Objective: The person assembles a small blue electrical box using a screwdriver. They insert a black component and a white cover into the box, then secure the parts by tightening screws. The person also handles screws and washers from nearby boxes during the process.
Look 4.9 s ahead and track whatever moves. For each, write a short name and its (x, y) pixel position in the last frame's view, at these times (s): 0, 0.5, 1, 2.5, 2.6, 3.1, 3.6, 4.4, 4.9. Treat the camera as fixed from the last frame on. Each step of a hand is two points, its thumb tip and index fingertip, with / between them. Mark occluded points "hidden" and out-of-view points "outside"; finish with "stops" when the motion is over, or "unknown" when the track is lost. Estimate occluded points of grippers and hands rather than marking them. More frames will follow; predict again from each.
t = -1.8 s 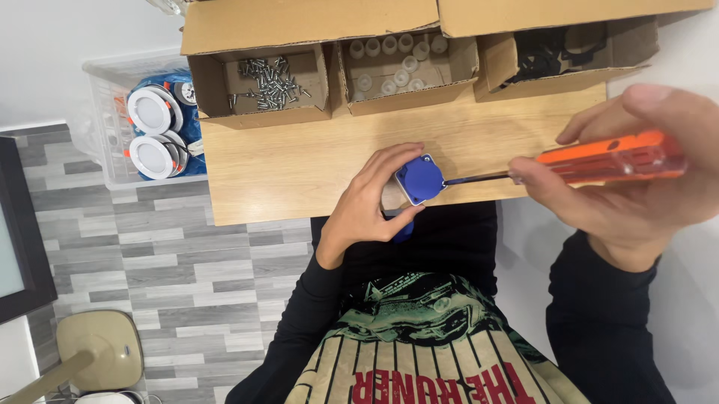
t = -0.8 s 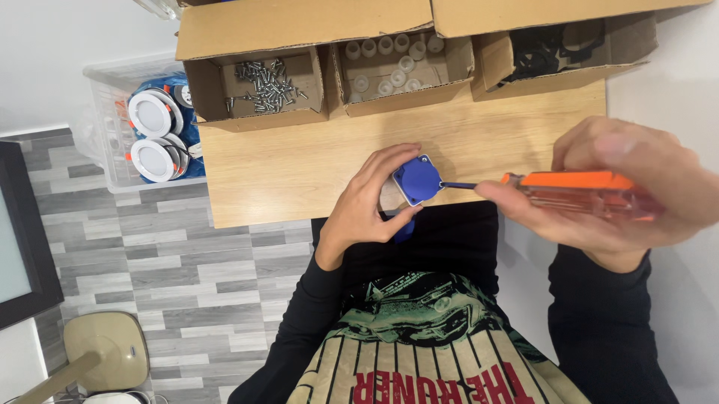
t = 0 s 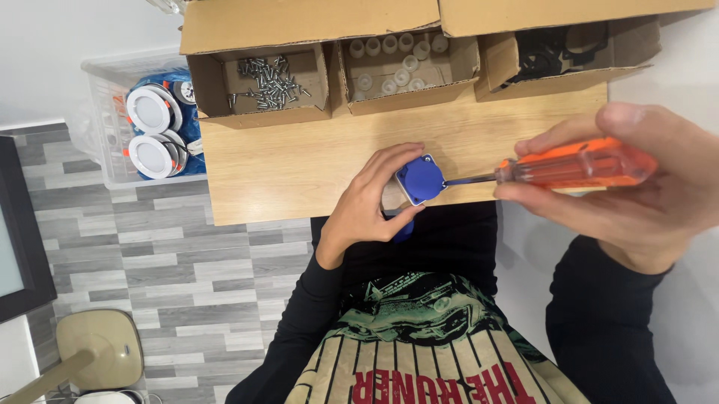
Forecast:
orange-handled screwdriver: (547, 171) (537, 189) (538, 183) (530, 194) (533, 196) (518, 203) (525, 193) (532, 197) (521, 208)
electrical box with blue lid: (419, 182) (418, 184) (418, 183) (418, 191) (418, 193) (416, 200) (418, 197) stops
small silver screw: (445, 183) (443, 186) (442, 187) (447, 240) (451, 244) (447, 264) (449, 250) (473, 256) (475, 257)
left hand: (425, 205)/(422, 153) (424, 206)/(421, 155) (425, 206)/(420, 154) (425, 218)/(421, 163) (427, 219)/(422, 165) (422, 225)/(419, 172) (424, 224)/(419, 169) stops
right hand: (511, 201)/(524, 132) (566, 191)/(508, 163) (504, 182)/(561, 143) (542, 207)/(553, 133) (520, 206)/(556, 133) (487, 183)/(534, 147) (479, 188)/(557, 136) (494, 208)/(545, 147) (508, 214)/(508, 157)

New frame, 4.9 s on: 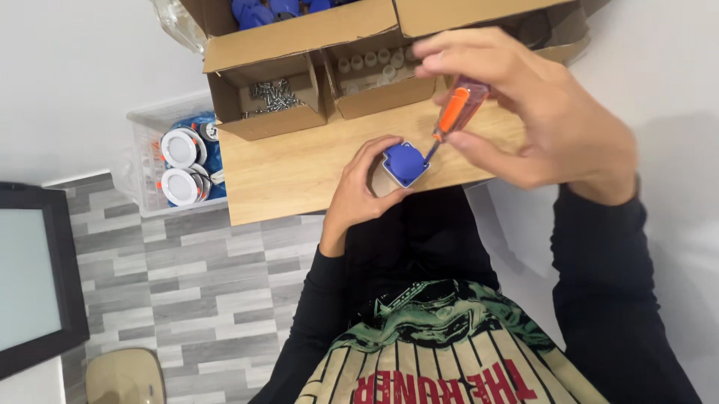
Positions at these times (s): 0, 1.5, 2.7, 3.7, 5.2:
orange-handled screwdriver: (452, 116) (454, 104) (320, 50) (325, 58) (452, 164)
left hand: (412, 189)/(400, 140) (413, 188)/(398, 139) (407, 176)/(388, 129) (413, 185)/(393, 134) (336, 185)/(330, 168)
right hand: (449, 130)/(427, 69) (422, 118)/(460, 42) (325, 63)/(330, 36) (321, 69)/(330, 52) (489, 164)/(514, 148)

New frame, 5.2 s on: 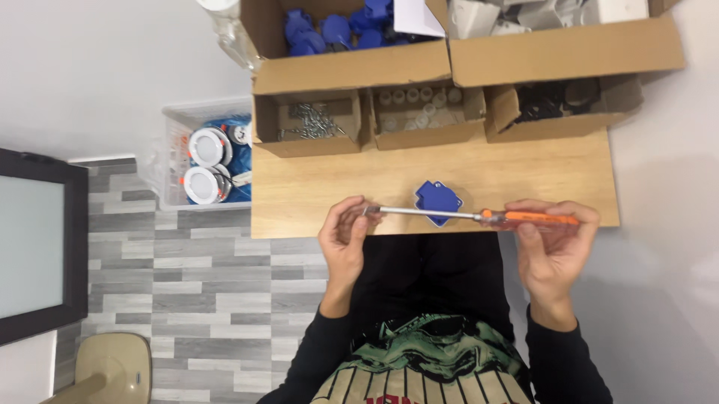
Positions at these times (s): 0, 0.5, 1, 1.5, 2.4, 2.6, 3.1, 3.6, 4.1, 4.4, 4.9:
orange-handled screwdriver: (485, 217) (491, 244) (516, 250) (559, 256) (600, 222) (592, 214) (571, 208) (545, 204) (556, 203) (548, 204) (549, 207)
electrical box with blue lid: (438, 202) (438, 202) (438, 202) (438, 202) (431, 213) stops
small silver screw: (460, 203) (460, 203) (460, 203) (460, 203) (440, 194) (440, 195) hidden hidden hidden hidden hidden
small silver screw: (370, 210) (390, 241) (408, 257) (432, 273) (462, 218) (455, 219) stops
left hand: (365, 218)/(361, 200) (388, 246)/(388, 241) (405, 261)/(407, 259) (429, 234)/(442, 208) (445, 233)/(449, 189) (444, 236)/(452, 189) (440, 235)/(450, 195) stops
right hand: (525, 223)/(553, 211) (531, 249)/(551, 237) (556, 254)/(579, 236) (605, 255)/(664, 223) (662, 229)/(666, 201) (628, 214)/(636, 197) (592, 214)/(677, 161) (551, 222)/(619, 158) (520, 185)/(639, 164) (554, 222)/(606, 160) (548, 231)/(584, 163)

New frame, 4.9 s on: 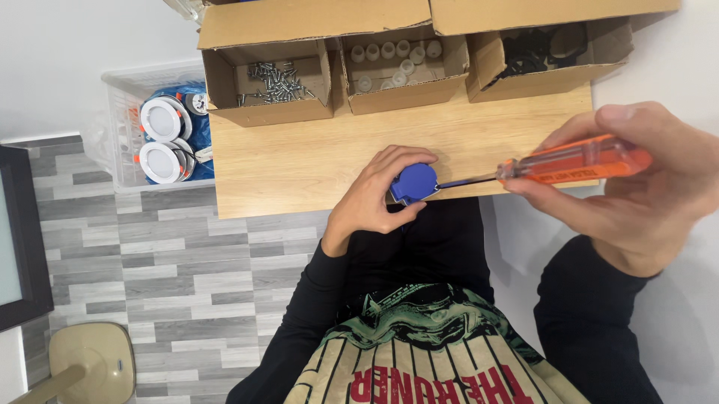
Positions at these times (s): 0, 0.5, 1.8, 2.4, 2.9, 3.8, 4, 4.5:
orange-handled screwdriver: (541, 167) (531, 172) (521, 181) (515, 175) (506, 176) (501, 174) (539, 176) (419, 76)
electrical box with blue lid: (413, 184) (414, 184) (414, 183) (414, 183) (414, 183) (413, 182) (415, 181) (416, 159)
small silver screw: (437, 186) (438, 187) (438, 185) (438, 186) (439, 185) (438, 186) (436, 177) (439, 156)
left hand: (426, 205)/(434, 162) (426, 204)/(435, 162) (425, 203)/(435, 161) (425, 203)/(435, 161) (426, 203)/(436, 161) (426, 204)/(435, 160) (427, 203)/(432, 158) (428, 188)/(411, 126)
right hand: (539, 194)/(582, 116) (512, 199)/(574, 132) (533, 203)/(559, 148) (462, 199)/(542, 130) (517, 194)/(515, 146) (482, 177)/(513, 124) (543, 205)/(509, 180) (464, 93)/(512, 82)

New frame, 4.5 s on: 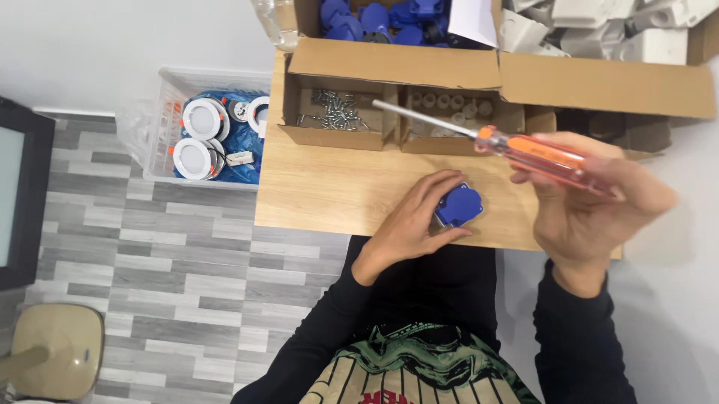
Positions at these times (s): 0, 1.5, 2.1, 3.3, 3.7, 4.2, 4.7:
orange-handled screwdriver: (508, 146) (526, 215) (514, 265) (610, 288) (655, 262) (634, 228) (589, 217)
electrical box with blue lid: (457, 206) (458, 209) (458, 209) (458, 209) (453, 216) (450, 219) (448, 220)
small silver screw: (464, 185) hidden (467, 188) hidden hidden (436, 212) (433, 216)
small silver screw: (481, 209) (482, 211) (482, 211) (482, 211) (478, 211) (462, 200) (459, 201)
small silver screw: hidden (400, 172) (401, 240) (471, 284) (501, 250) (502, 237) (497, 234)
left hand: (470, 236)/(463, 178) (394, 206)/(394, 177) (406, 244)/(405, 235) (455, 247)/(477, 218) (461, 238)/(482, 199) (474, 264)/(475, 188) (469, 250)/(477, 193)
right hand: (545, 167)/(598, 170) (578, 243)/(618, 239) (560, 284)/(590, 276) (665, 301)/outside outside (673, 234)/outside (589, 228)/(662, 180)

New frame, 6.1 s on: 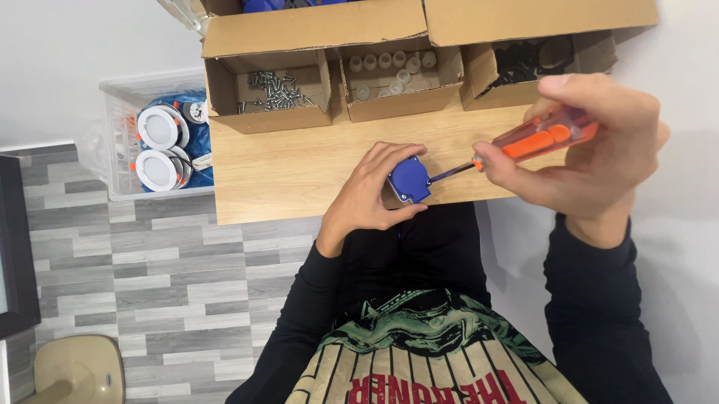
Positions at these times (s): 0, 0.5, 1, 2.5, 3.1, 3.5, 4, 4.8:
orange-handled screwdriver: (515, 147) (510, 158) (507, 152) (498, 155) (487, 148) stops
right hand: (473, 142)/(557, 89) (529, 176)/(521, 111) (462, 165)/(536, 86) (514, 165)/(501, 114) (452, 179)/(492, 105) (505, 163)/(490, 113) (434, 171)/(481, 105) (453, 170)/(477, 109)

